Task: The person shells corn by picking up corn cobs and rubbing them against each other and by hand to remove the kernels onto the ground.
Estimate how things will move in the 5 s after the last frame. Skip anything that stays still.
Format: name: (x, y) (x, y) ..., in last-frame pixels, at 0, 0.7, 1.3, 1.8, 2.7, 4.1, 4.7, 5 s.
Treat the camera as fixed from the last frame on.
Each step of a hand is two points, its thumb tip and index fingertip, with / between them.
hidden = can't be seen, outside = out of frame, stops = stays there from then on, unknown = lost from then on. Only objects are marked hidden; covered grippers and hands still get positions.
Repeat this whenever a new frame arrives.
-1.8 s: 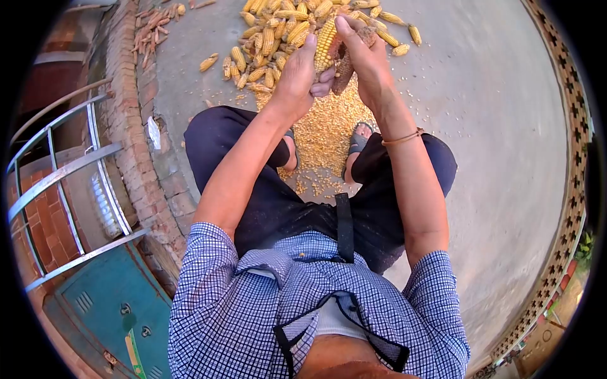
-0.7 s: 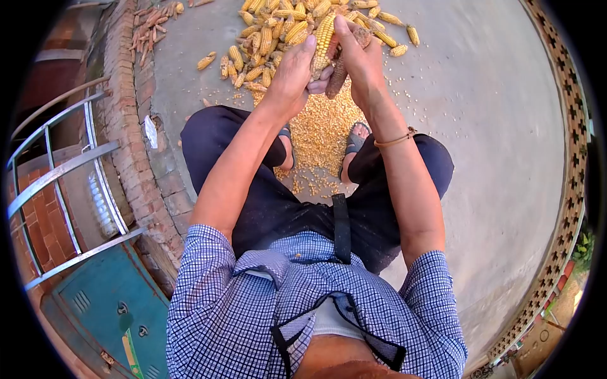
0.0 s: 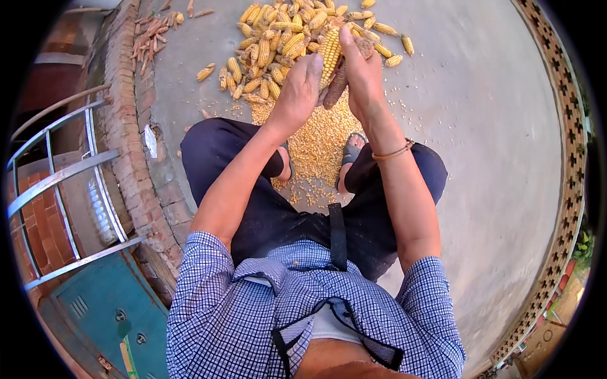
partly shelled corn ear with reddish core: (329, 55) (327, 59) (334, 69) (336, 70) (329, 68) (331, 79) (325, 68) (319, 75)
bare brown corn cob: (343, 78) (353, 64) (356, 72) (353, 76) (355, 80) (361, 64) (352, 68) (341, 84)
left hand: (319, 53)/(323, 74) (327, 69)/(332, 85) (339, 85)/(330, 81) (322, 65)/(333, 94) (334, 79)/(326, 85) (322, 62)/(341, 62) (329, 69)/(338, 69) (310, 59)/(333, 67)
right hand: (343, 30)/(338, 36) (334, 39)/(334, 46) (342, 31)/(336, 43) (361, 25)/(340, 39) (353, 27)/(337, 39) (341, 33)/(332, 48) (329, 42)/(329, 50) (329, 36)/(322, 44)

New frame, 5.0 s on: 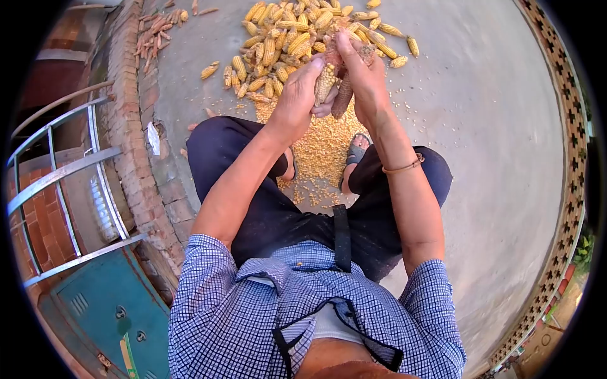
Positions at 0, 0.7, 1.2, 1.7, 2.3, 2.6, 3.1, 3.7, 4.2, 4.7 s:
partly shelled corn ear with reddish core: (327, 76) (336, 68) (326, 63) (335, 60) (341, 69) (338, 62) (327, 72) (347, 60) (341, 67) (326, 64)
bare brown corn cob: (349, 85) (357, 74) (348, 87) (358, 85) (360, 78) (358, 82) (342, 80) (383, 80) (376, 83) (374, 85)
left hand: (319, 60)/(342, 69) (340, 74)/(344, 63) (318, 58)/(340, 64) (324, 66)/(345, 67) (347, 87)/(351, 69) (329, 71)/(348, 72) (334, 83)/(341, 89) (324, 74)/(342, 72) (327, 70)/(338, 78) (306, 60)/(322, 69)
right hand: (339, 37)/(330, 44) (339, 43)/(343, 48) (339, 40)/(322, 53) (351, 42)/(328, 45) (346, 36)/(339, 46) (359, 34)/(336, 37) (315, 73)/(333, 54) (372, 35)/(360, 41) (352, 47)/(346, 49) (352, 49)/(343, 44)

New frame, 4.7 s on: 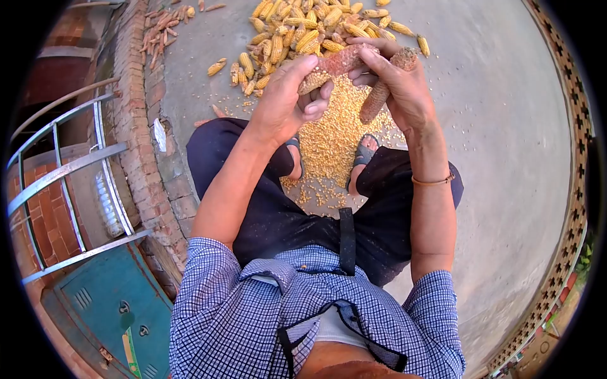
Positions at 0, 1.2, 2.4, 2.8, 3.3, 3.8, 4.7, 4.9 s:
partly shelled corn ear with reddish core: (334, 65) (325, 59) (308, 65) (328, 86) (330, 87) (331, 87) (323, 85) (323, 81)
bare brown corn cob: (384, 89) (393, 83) (384, 82) (362, 107) (340, 89) (384, 90) (365, 91) (361, 91)
left hand: (313, 60)/(330, 70) (308, 58)/(311, 50) (310, 68)/(330, 55) (341, 102)/(347, 92) (345, 114)/(350, 104) (350, 95)/(328, 92) (321, 59)/(344, 86) (316, 55)/(345, 81)
right hand: (362, 50)/(353, 44) (367, 55)/(360, 45) (350, 58)/(352, 52) (323, 95)/(343, 67) (311, 84)/(343, 90) (387, 31)/(364, 49) (334, 64)/(335, 64) (324, 69)/(328, 60)

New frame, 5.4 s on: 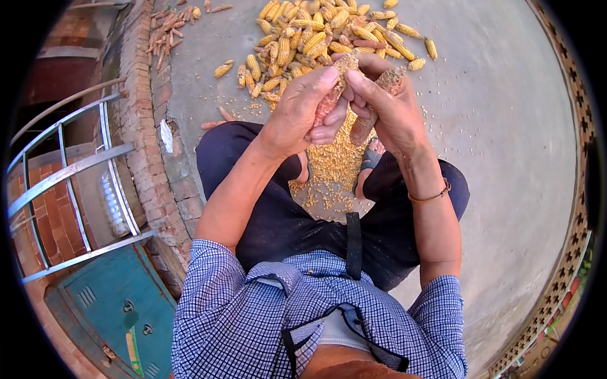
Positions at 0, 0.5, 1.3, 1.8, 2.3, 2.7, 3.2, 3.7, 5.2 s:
partly shelled corn ear with reddish core: (333, 90) (336, 89) (332, 101) (335, 69) (325, 71) (323, 72) (329, 70) (330, 72) hidden
bare brown corn cob: (377, 102) (378, 100) (380, 94) (384, 99) (375, 96) (374, 96) (377, 95) (377, 95) (362, 94)
left hand: (329, 69)/(352, 95) (332, 67)/(351, 90) (328, 77)/(346, 95) (330, 83)/(341, 68) (329, 84)/(325, 59) (327, 77)/(327, 63) (322, 80)/(333, 59) (326, 82)/(331, 60) (315, 109)/(308, 97)
right hand: (350, 73)/(340, 65) (350, 70)/(346, 72) (340, 77)/(347, 79) (358, 68)/(349, 48) (346, 70)/(341, 49) (338, 74)/(339, 55) (338, 79)/(340, 53) (336, 86)/(336, 52) (364, 96)/(364, 89)

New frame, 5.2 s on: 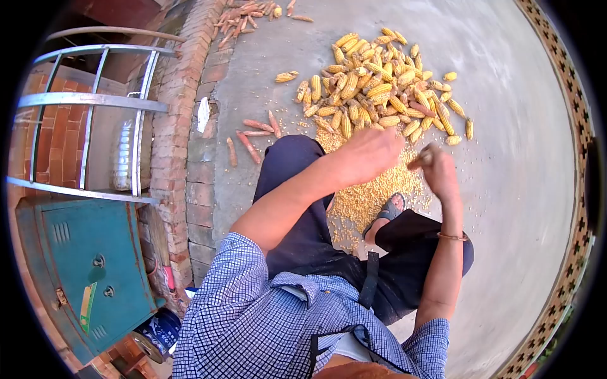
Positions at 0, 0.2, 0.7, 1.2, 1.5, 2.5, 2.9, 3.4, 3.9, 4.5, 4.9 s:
bare brown corn cob: (422, 158) (398, 160) (441, 88) (448, 159) (422, 143) (401, 133) (404, 138) (427, 124) (435, 147) (453, 153) (456, 153)
plump yellow corn ear: (411, 128) (411, 128) (411, 128) (411, 128) (411, 128) (409, 127) (407, 133) (409, 93) (408, 107) (420, 120) (420, 129)
left hand: (395, 160)/(393, 148) (384, 191)/(380, 191) (373, 209)/(381, 187) (396, 198)/(407, 184) (398, 199)/(412, 186) (408, 170)/(415, 162) (403, 172)/(412, 162) (408, 106)/(400, 84) (405, 98)/(417, 99) (413, 100)/(430, 120) (428, 125)/(432, 123)
right hand: (423, 160)/(425, 155) (397, 159)/(399, 159) (432, 89)/(436, 76) (444, 163)/(447, 161) (421, 145)/(422, 140) (401, 136)/(402, 126) (397, 138)/(402, 134) (407, 117)/(411, 106) (410, 136)/(412, 123) (445, 126)/(444, 124) (445, 128)/(443, 122)

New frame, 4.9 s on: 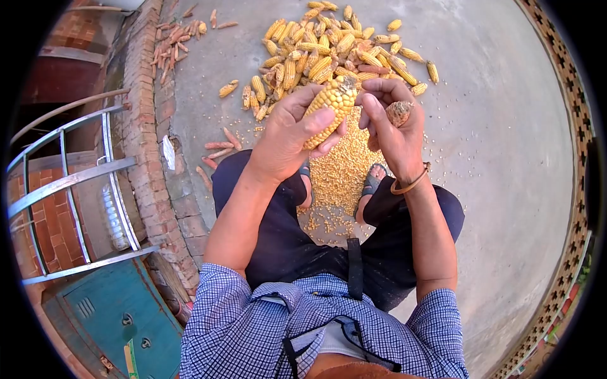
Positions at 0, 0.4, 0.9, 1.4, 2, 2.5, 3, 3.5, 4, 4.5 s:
bare brown corn cob: (392, 119) (387, 125) (385, 126) (386, 129) (387, 132) (391, 127) (395, 128) (387, 140) (371, 133) (392, 134)
plump yellow corn ear: (330, 111) (327, 106) (330, 109) (338, 130) (338, 134) (336, 132) (345, 130) (345, 139) (344, 157) (346, 138)
left hand: (329, 105)/(342, 97) (341, 121)/(339, 94) (346, 125)/(334, 90) (330, 121)/(356, 107) (325, 109)/(355, 101) (335, 117)/(353, 102) (353, 144)/(345, 109) (353, 152)/(346, 114) (348, 155)/(339, 137) (351, 146)/(343, 128)
right hand: (363, 95)/(364, 87) (358, 105)/(355, 93) (356, 108)/(354, 86) (372, 96)/(362, 87) (373, 98)/(362, 87) (368, 100)/(364, 83) (393, 92)/(382, 80) (346, 129)/(359, 104) (346, 116)/(363, 127) (368, 101)/(366, 97)

